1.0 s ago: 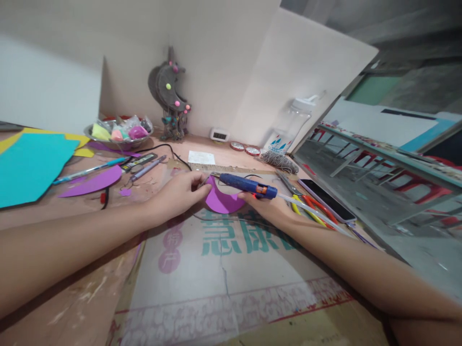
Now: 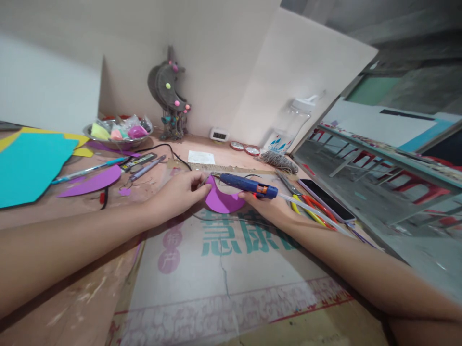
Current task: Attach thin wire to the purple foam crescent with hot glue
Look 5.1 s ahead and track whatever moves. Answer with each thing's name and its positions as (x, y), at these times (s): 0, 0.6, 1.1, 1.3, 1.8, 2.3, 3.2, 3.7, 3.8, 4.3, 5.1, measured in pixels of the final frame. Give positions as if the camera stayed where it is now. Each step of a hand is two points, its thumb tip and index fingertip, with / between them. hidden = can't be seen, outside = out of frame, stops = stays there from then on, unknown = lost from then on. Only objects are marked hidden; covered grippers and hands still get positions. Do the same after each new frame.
blue hot glue gun: (249, 185) (250, 186) (250, 186) (250, 185) (249, 185) (257, 149) (224, 147) stops
purple foam crescent: (222, 203) (221, 203) (221, 203) (221, 203) (223, 203) (225, 201) (225, 198) (213, 186) (214, 186) (210, 183) (214, 188)
thin gray wire: (204, 219) (204, 219) (204, 219) (204, 219) (204, 219) (204, 219) (204, 219) (204, 219) (204, 219) (202, 219) (216, 208)
left hand: (211, 186)/(205, 194) (210, 186)/(206, 194) (210, 187)/(207, 194) (210, 186)/(207, 194) (211, 187)/(204, 195) (211, 186)/(205, 194) (211, 184)/(205, 192) (207, 173)/(211, 187) (211, 182)/(215, 184) (207, 179)/(204, 184) (206, 172)/(202, 176)
right hand: (239, 195)/(245, 194) (239, 193)/(246, 195) (239, 192)/(245, 193) (239, 192)/(243, 192) (238, 190)/(242, 191) (249, 154)/(243, 164) (241, 159)/(241, 162) (223, 191)/(220, 191) (223, 191)/(220, 191) (212, 190)/(214, 190) (232, 175)/(235, 183)

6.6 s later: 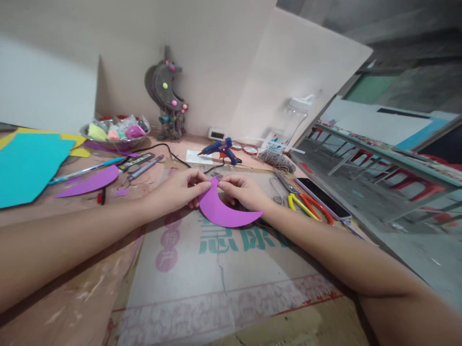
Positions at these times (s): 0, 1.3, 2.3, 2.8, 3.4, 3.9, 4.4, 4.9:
purple foam crescent: (221, 214) (215, 218) (214, 225) stops
right hand: (218, 184)/(218, 189) (216, 186)/(214, 190) (217, 183)/(219, 188) (215, 188)/(219, 192) (216, 188)/(220, 193) (225, 176)/(220, 182) (216, 186)/(217, 187) (217, 185)/(218, 189)

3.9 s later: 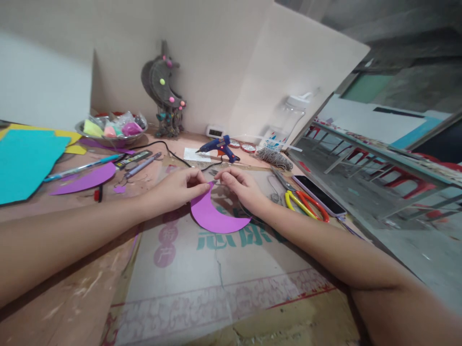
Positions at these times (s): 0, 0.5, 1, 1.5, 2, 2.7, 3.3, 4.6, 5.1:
right hand: (223, 173)/(218, 179) (214, 183)/(215, 184) (215, 183)/(216, 187) (230, 166)/(226, 181) (220, 176)/(222, 179) (219, 177)/(219, 185) (220, 175)/(218, 180) (248, 185)/(245, 190) (230, 183)/(225, 180)

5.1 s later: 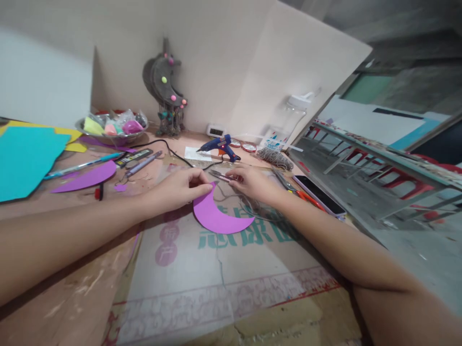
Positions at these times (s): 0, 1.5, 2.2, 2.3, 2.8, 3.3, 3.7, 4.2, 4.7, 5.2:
right hand: (231, 182)/(225, 179) (229, 180)/(224, 172) stops

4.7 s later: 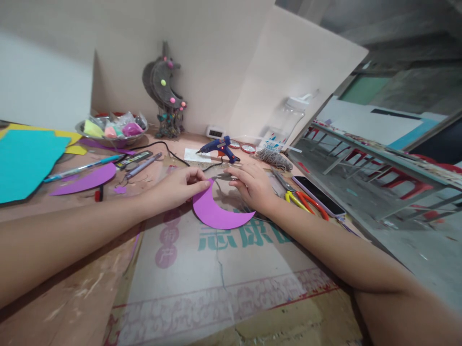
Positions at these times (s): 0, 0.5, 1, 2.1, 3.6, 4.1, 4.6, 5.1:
left hand: (212, 184)/(207, 189) (211, 184)/(207, 189) (212, 184)/(207, 188) (212, 188)/(207, 195) (211, 192)/(206, 198) stops
right hand: (230, 180)/(224, 172) (230, 180)/(225, 173) (228, 172)/(224, 162) (217, 182)/(219, 186) stops

